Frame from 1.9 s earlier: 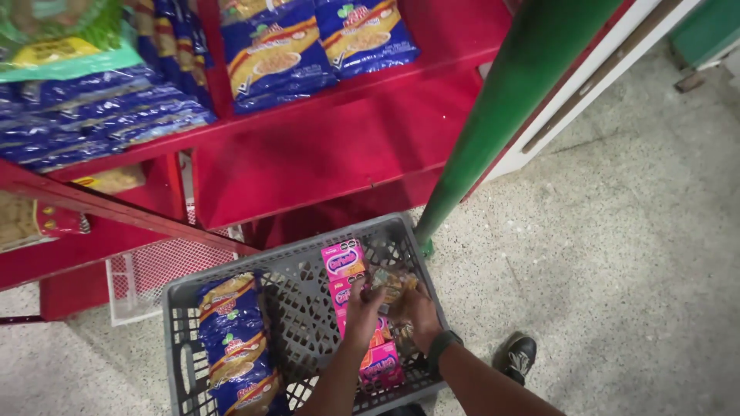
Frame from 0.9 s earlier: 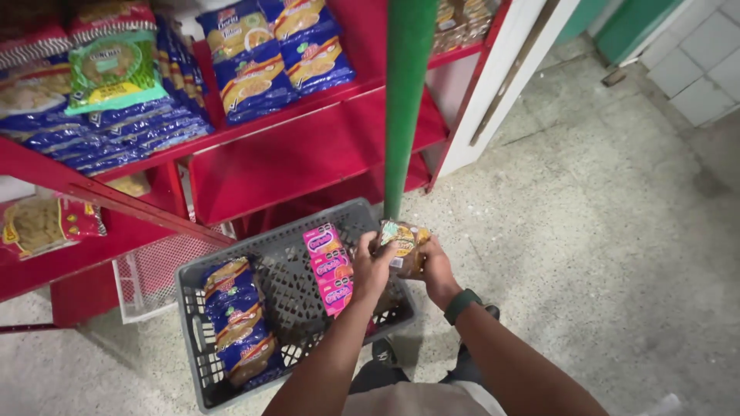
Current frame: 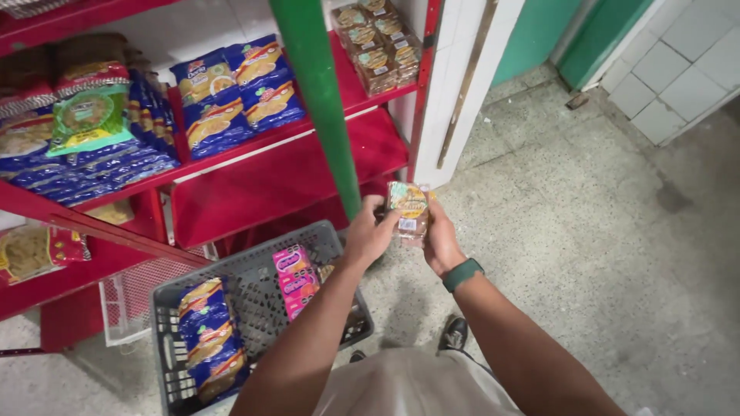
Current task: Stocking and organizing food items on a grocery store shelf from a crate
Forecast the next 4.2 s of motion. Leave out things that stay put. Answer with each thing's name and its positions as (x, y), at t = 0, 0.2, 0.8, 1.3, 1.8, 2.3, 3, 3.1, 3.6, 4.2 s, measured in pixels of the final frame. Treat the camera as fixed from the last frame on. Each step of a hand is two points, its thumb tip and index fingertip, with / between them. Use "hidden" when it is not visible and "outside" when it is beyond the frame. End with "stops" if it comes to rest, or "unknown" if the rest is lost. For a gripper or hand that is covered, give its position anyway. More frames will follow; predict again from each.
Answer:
brown cracker pack: (408, 208) (425, 192) (462, 158) (450, 125) (408, 67) (381, 12) outside stops
brown cracker pack with yellow back: hidden hidden hidden hidden (438, 91) (425, 70) (411, 77) (411, 77) (411, 74) (415, 64)
left hand: (401, 210)/(387, 201) (423, 204)/(407, 185) (469, 169)/(440, 155) (446, 136)/(428, 125) (398, 82)/(388, 81) (373, 21)/(364, 23) (366, 12)/(366, 17) (368, 14)/(367, 16) (367, 21)/(366, 15) (395, 61)/(390, 57)
right hand: (427, 195)/(411, 198) (443, 179)/(431, 182) (474, 146)/(463, 152) (465, 110)/(456, 117) (435, 84)/(432, 79) (421, 69)/(420, 61) (413, 83)/(412, 69) (413, 82)/(412, 69) (413, 80)/(413, 67) (412, 68)/(412, 62)

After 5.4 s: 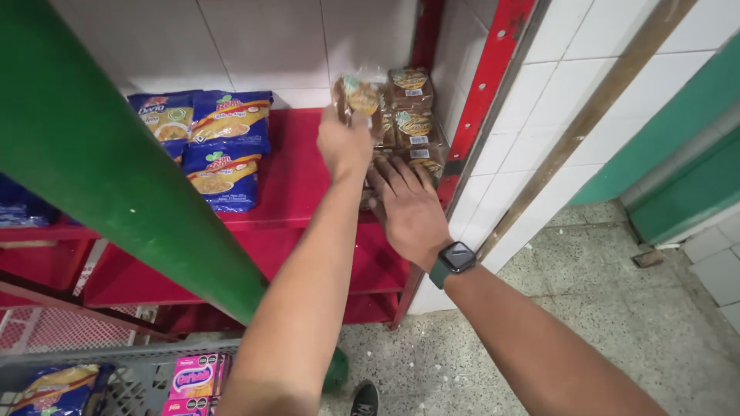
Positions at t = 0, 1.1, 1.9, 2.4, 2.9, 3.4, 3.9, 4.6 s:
brown cracker pack with yellow back: (361, 102) (369, 88) stops
left hand: (357, 115)/(343, 107) (364, 87)/(353, 88) (377, 108)/(362, 91) (400, 133)/(405, 131) (435, 176)/(447, 172) (481, 319)/(516, 319) outside outside
right hand: (368, 200)/(369, 169) (370, 197)/(369, 167) (361, 202)/(370, 168) (379, 192)/(378, 170) (391, 201)/(395, 191) (440, 318)/(440, 316) outside outside

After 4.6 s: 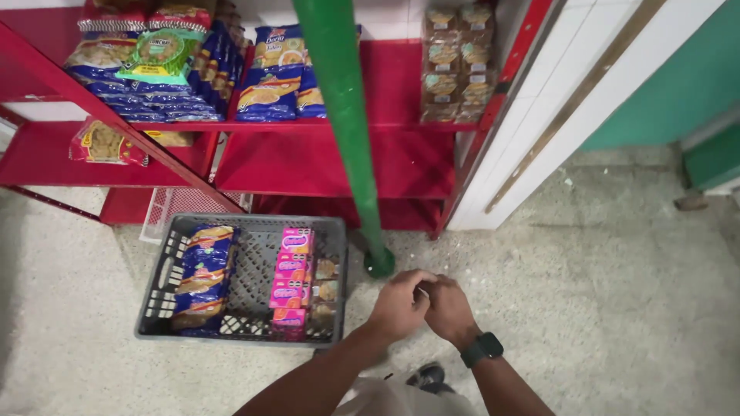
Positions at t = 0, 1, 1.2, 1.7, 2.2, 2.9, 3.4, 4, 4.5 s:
left hand: (420, 294)/(435, 279) (312, 281)/(318, 278) (323, 270)/(335, 257) (335, 264)/(335, 261) (319, 268)/(325, 262) (312, 273)/(320, 261) (327, 287)/(325, 286) (325, 292)/(325, 285) (316, 283)/(325, 275)
right hand: (425, 301)/(415, 296) (309, 298)/(313, 301) (312, 288)/(311, 293) (318, 289)/(315, 290) (316, 287)/(315, 287) (315, 259)/(322, 259) (316, 259)/(320, 273) (327, 264)/(328, 256) (325, 264)/(327, 256)

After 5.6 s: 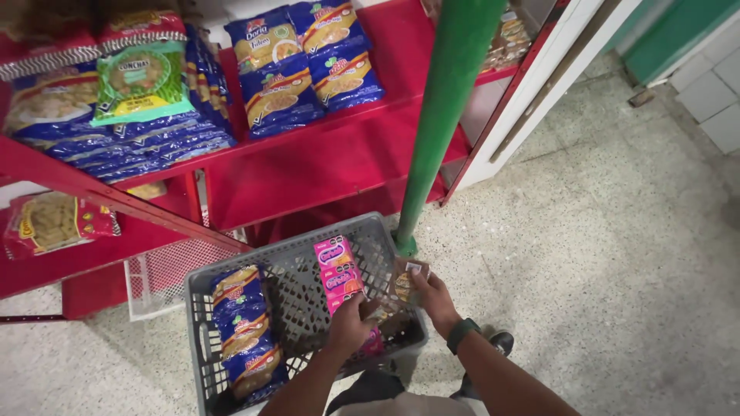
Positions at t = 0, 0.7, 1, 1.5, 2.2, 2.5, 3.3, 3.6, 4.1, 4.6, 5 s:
brown cracker pack: (407, 281) (451, 267) (495, 244) (589, 201) (639, 148) (623, 116) (581, 51) (585, 52) (589, 62) (560, 76) (557, 77)
brown cracker pack: (383, 310) (422, 294) (479, 268) (550, 218) (614, 159) (593, 109) outside outside outside stops
left hand: (376, 321)/(364, 310) (426, 301)/(404, 293) (474, 269)/(451, 258) (514, 220)/(504, 214) (579, 166)/(553, 161) (560, 117)/(527, 118) outside outside outside (528, 16)/(516, 12) (545, 60)/(534, 62)
right hand: (414, 271)/(405, 271) (458, 253)/(443, 255) (502, 227)/(483, 231) (604, 177)/(577, 182) (658, 124)/(622, 133) (647, 91)/(618, 98) (600, 11)/(578, 27) (597, 13)/(575, 31) (600, 29)/(578, 41) (577, 49)/(562, 61) (572, 52)/(552, 64)

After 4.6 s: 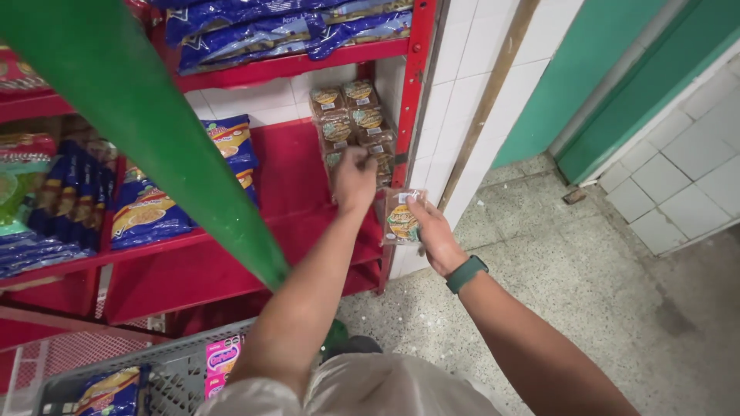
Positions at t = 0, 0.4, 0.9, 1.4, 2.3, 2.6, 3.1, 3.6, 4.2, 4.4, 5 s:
brown cracker pack: (404, 216) (397, 217) (381, 206) (342, 124) (340, 119) (336, 119) (338, 118) (337, 117) (340, 116) (339, 124) (339, 124)
left hand: (373, 162)/(365, 156) (375, 207)/(372, 205) (368, 217)/(356, 206) (330, 132)/(321, 130) (326, 125)/(315, 125) (354, 132)/(328, 124) (354, 130)/(328, 125) (353, 131)/(328, 125) (366, 125)/(359, 118) (376, 126)/(369, 119) (421, 176)/(418, 163)
right hand: (409, 198)/(412, 199) (408, 198)/(405, 201) (398, 182)/(387, 198) (374, 197)/(365, 186) (401, 134)/(388, 132) (391, 130)/(382, 135) (393, 121)/(382, 126) (392, 123)/(385, 129) (410, 117)/(397, 127) (420, 116)/(408, 126) (426, 165)/(417, 151)

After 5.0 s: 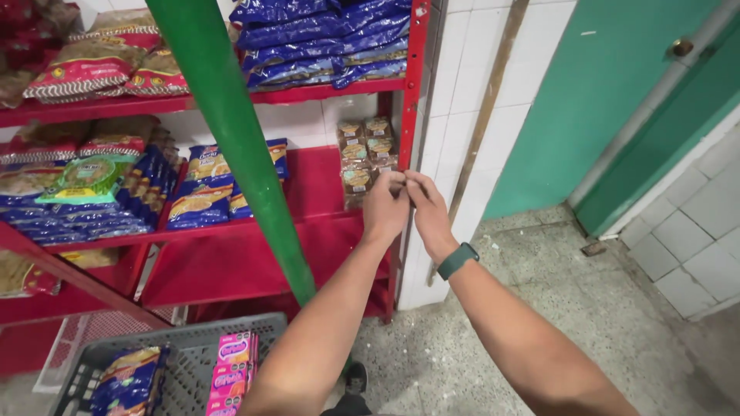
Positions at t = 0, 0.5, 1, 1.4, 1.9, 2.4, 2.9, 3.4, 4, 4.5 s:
left hand: (406, 189)/(406, 180) (405, 268)/(400, 260) (375, 347)/(373, 339) (337, 374)/(334, 371) outside outside outside (226, 408)/(221, 386) outside/(235, 410) outside/(235, 415)
right hand: (411, 181)/(407, 171) (403, 267)/(397, 251) (374, 344)/(371, 333) (334, 372)/(333, 365) outside/(268, 412) outside outside outside outside outside

